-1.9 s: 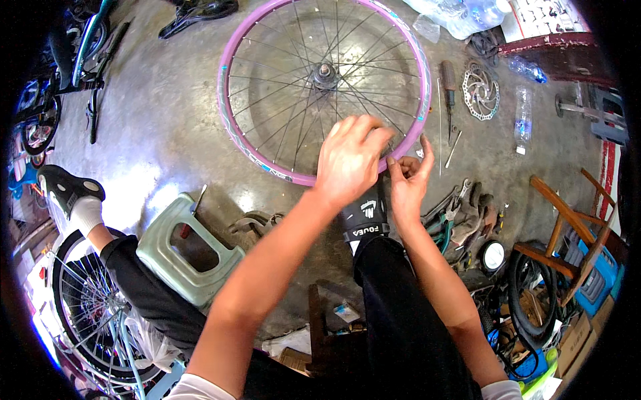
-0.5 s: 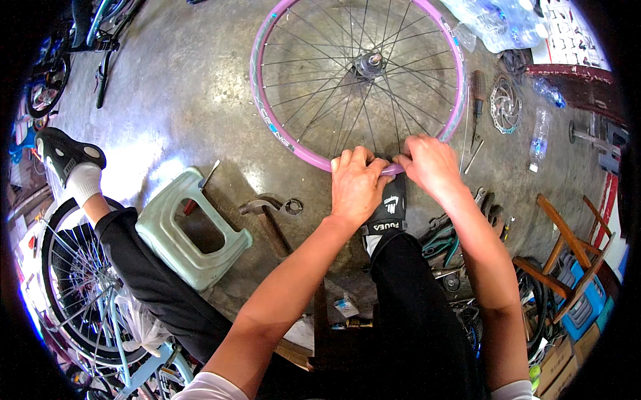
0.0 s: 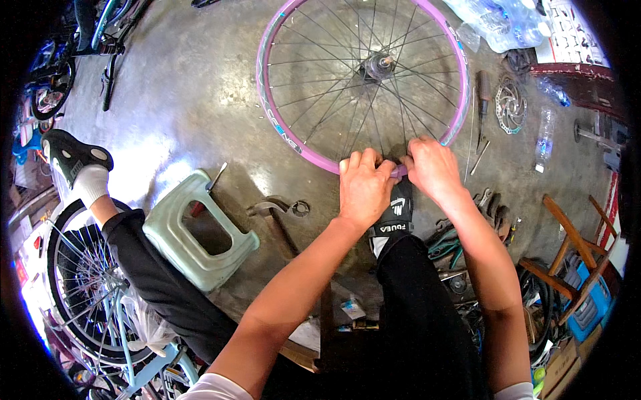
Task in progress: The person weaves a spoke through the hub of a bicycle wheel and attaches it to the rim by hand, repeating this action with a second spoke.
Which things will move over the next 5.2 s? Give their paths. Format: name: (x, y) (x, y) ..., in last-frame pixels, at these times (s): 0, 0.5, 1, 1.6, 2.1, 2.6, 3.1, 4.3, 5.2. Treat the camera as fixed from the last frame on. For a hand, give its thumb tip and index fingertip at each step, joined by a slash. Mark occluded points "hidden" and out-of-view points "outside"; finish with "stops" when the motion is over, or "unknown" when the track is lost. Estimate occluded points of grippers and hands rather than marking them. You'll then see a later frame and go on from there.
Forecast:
left hand: (393, 180)/(392, 168) (395, 183)/(393, 170) (299, 184)/(275, 167) (301, 185)/(275, 166) (304, 185)/(277, 165) (303, 185)/(278, 166) (303, 185)/(277, 166) (273, 155)/(265, 149) (262, 132)/(252, 131)
right hand: (409, 161)/(416, 155) (407, 160)/(417, 156) (412, 156)/(423, 152) (423, 148)/(433, 151) (380, 82)/(377, 78) (381, 81)/(378, 93) (373, 95)/(373, 109) (397, 120)/(394, 110) (414, 132)/(412, 122)

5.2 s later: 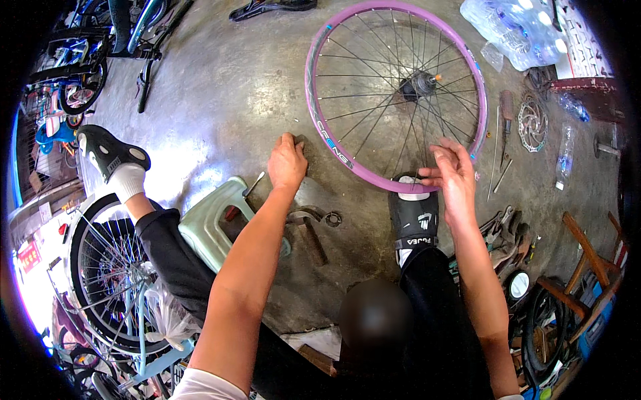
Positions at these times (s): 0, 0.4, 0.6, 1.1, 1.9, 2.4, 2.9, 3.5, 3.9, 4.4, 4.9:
small metal spoke nipple: hidden hidden (393, 202) hidden hidden (474, 175) (476, 174) (476, 175) hidden hidden hidden
left hand: (300, 144)/(290, 143) (332, 180)/(335, 184) (386, 198)/(392, 203) (407, 148)/(386, 138) (433, 134)/(440, 139) (442, 130)/(441, 142) (447, 126)/(441, 149) stops
right hand: (442, 151)/(441, 141) (410, 199)/(411, 183) (398, 214)/(400, 192) (455, 179)/(454, 176) (495, 110)/(492, 107) (490, 169)/(488, 169) (489, 167)/(489, 167) (492, 166)/(490, 161) (487, 159)/(485, 153) (480, 162)/(478, 155) (480, 161)/(480, 154)

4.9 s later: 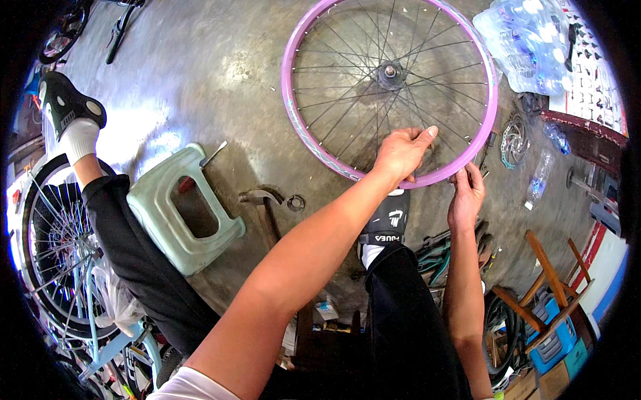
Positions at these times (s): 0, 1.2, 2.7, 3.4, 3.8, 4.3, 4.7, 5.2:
left hand: (436, 128)/(427, 150) (433, 128)/(428, 150) (421, 162)/(421, 138) (436, 150)/(437, 150) (440, 156)/(444, 154) stops
right hand: (459, 167)/(459, 160) (459, 166)/(458, 163) (441, 169)/(450, 164) (437, 168)/(447, 163) stops

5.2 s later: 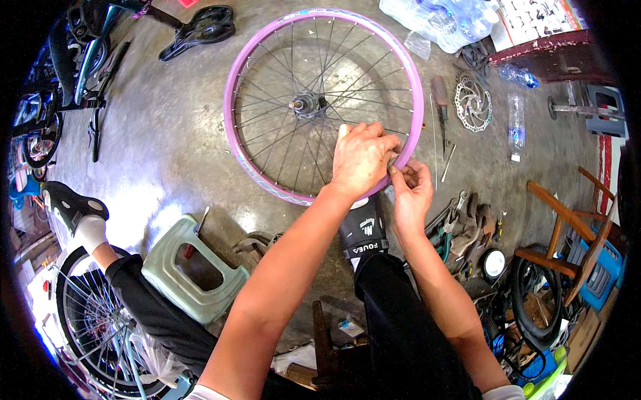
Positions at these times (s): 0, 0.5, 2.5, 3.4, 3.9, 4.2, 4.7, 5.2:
left hand: (392, 156)/(393, 151) (386, 155)/(388, 150) (389, 160)/(392, 153) (386, 156)/(388, 150) (391, 151)/(393, 143) (383, 150)/(377, 148) (393, 151)/(384, 150) (394, 153)/(386, 151)

